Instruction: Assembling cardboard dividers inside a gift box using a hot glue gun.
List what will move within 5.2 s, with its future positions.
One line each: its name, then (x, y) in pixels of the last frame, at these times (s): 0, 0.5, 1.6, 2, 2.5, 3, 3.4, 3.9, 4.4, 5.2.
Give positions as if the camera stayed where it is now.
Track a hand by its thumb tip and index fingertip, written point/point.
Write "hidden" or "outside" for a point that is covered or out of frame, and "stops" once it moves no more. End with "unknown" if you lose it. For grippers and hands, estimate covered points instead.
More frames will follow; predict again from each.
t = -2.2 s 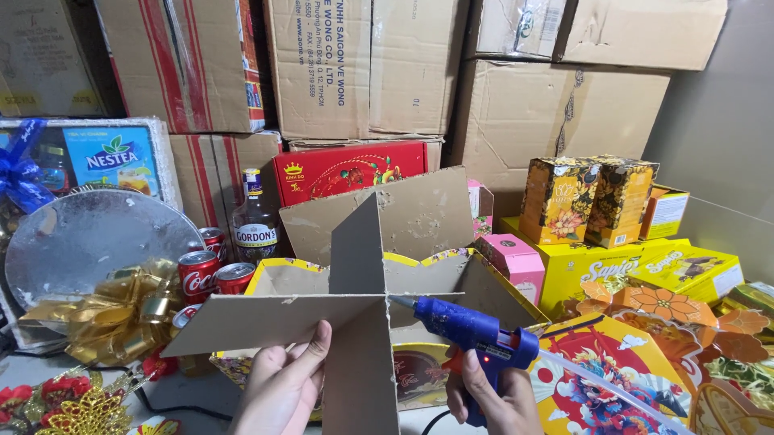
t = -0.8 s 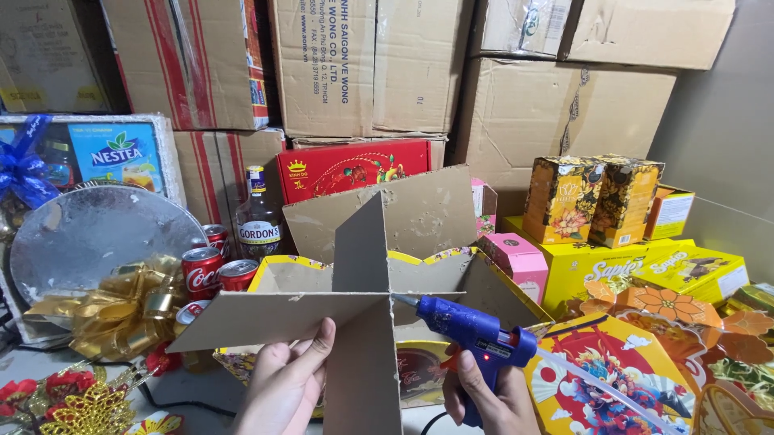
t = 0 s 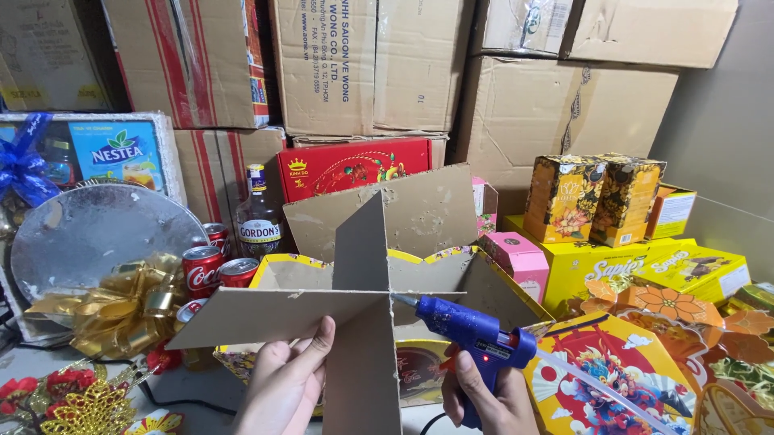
right hand: (457, 352)/(447, 358) (465, 359)/(454, 362) (463, 359)/(449, 363) (472, 359)/(457, 360) (470, 357)/(454, 362) (466, 354)/(453, 362) (466, 351)/(455, 359) (467, 353)/(459, 364) (475, 351)/(457, 363) (476, 348)/(455, 359)

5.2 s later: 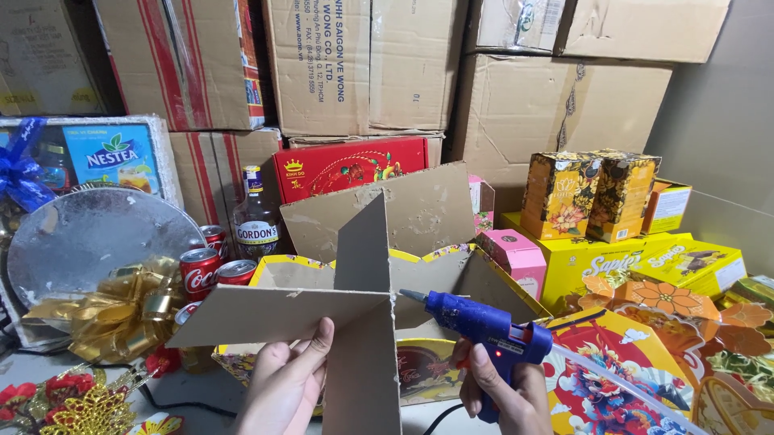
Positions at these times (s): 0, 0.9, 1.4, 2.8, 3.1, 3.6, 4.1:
blue hot glue gun: (487, 330) (486, 326) (482, 320) (469, 285) (465, 290) stops
right hand: (473, 346)/(453, 357) (474, 344)/(465, 360) (476, 330)/(451, 371) (470, 283)/(449, 306) (466, 289)/(459, 335) (464, 294)/(460, 332) (462, 295)/(455, 338)

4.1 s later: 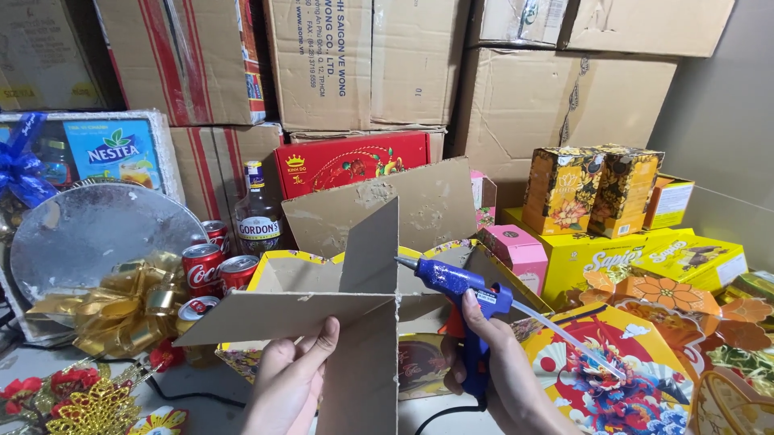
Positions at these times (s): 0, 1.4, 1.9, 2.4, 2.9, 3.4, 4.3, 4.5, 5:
blue hot glue gun: (467, 290) (465, 296) (466, 297) (466, 298) (466, 299) (477, 303) (466, 313) (466, 312) (472, 317)
left hand: (332, 324)/(328, 295) (331, 323)/(323, 294) (332, 324)/(328, 295) (332, 324)/(326, 294) (331, 321)/(324, 294) (326, 319)/(327, 302) (328, 319)/(317, 293) (325, 315)/(315, 288) (320, 312)/(316, 291)
right hand: (464, 290)/(457, 332) (465, 296)/(451, 332) (465, 296)/(455, 338) (465, 296)/(455, 335) (465, 298)/(456, 338) (490, 304)/(453, 349) (476, 312)/(445, 367) (473, 309)/(449, 370) (473, 318)/(452, 347)

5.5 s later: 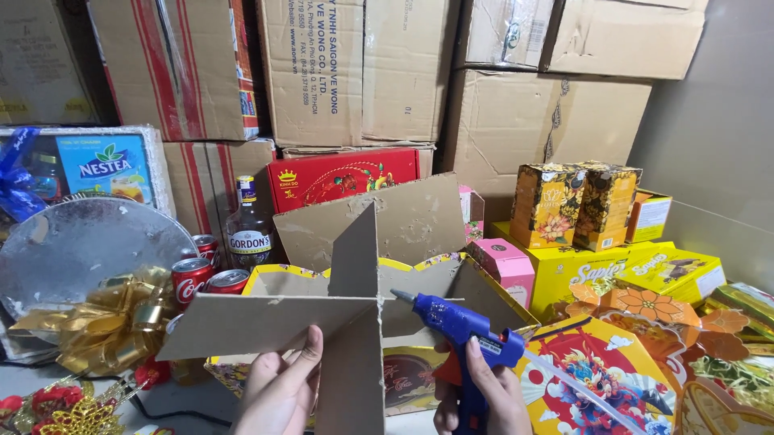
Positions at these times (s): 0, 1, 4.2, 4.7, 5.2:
cross-shaped cardboard divider: (353, 320) (357, 323) (388, 304) (380, 331) (382, 327)
blue hot glue gun: (467, 332) (470, 335) hidden hidden (564, 355)
left hand: (313, 331)/(308, 305) (318, 334)/(308, 310) (405, 301)/(401, 269) (387, 339)/(383, 316) (373, 342)/(379, 307)
right hand: (471, 339)/(436, 351) (474, 343)/(463, 366) unknown

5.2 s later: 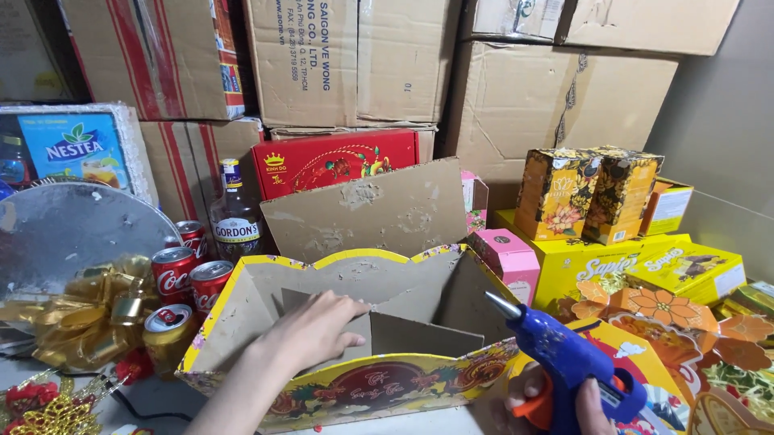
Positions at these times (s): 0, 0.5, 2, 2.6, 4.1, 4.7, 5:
cross-shaped cardboard divider: (370, 327) (365, 329) (359, 339) (353, 340) (336, 354) stops
blue hot glue gun: (565, 360) (469, 320) (408, 279) (401, 287) (405, 291) (407, 289) (401, 291)
left hand: (360, 344)/(367, 305) (344, 336)/(356, 295) (301, 351)/(304, 356) (295, 355)/(304, 354) (258, 266)/(258, 246) (199, 339)/(200, 327) (233, 374)/(225, 346)
right hand: (588, 379)/(532, 380) (454, 333)/(448, 340) (391, 294)/(404, 310) (386, 305)/(402, 327) (381, 308)/(398, 327) (385, 308)/(404, 327) (377, 310)/(390, 322)

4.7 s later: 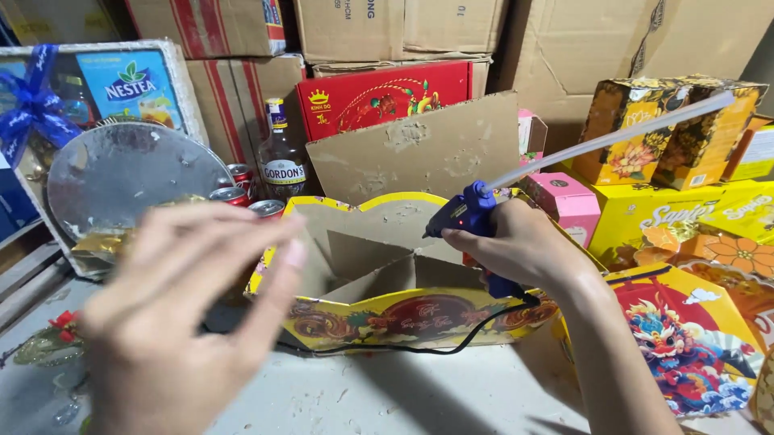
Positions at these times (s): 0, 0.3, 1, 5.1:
blue hot glue gun: (470, 216) (463, 219) (443, 242) (380, 238)
left hand: (292, 235)/(291, 225) (328, 264)/(317, 240) (309, 276)/(313, 258) (402, 292)/(402, 285)
right hand: (446, 235)/(465, 254) (439, 237)/(450, 250) (427, 232)/(430, 255) unknown

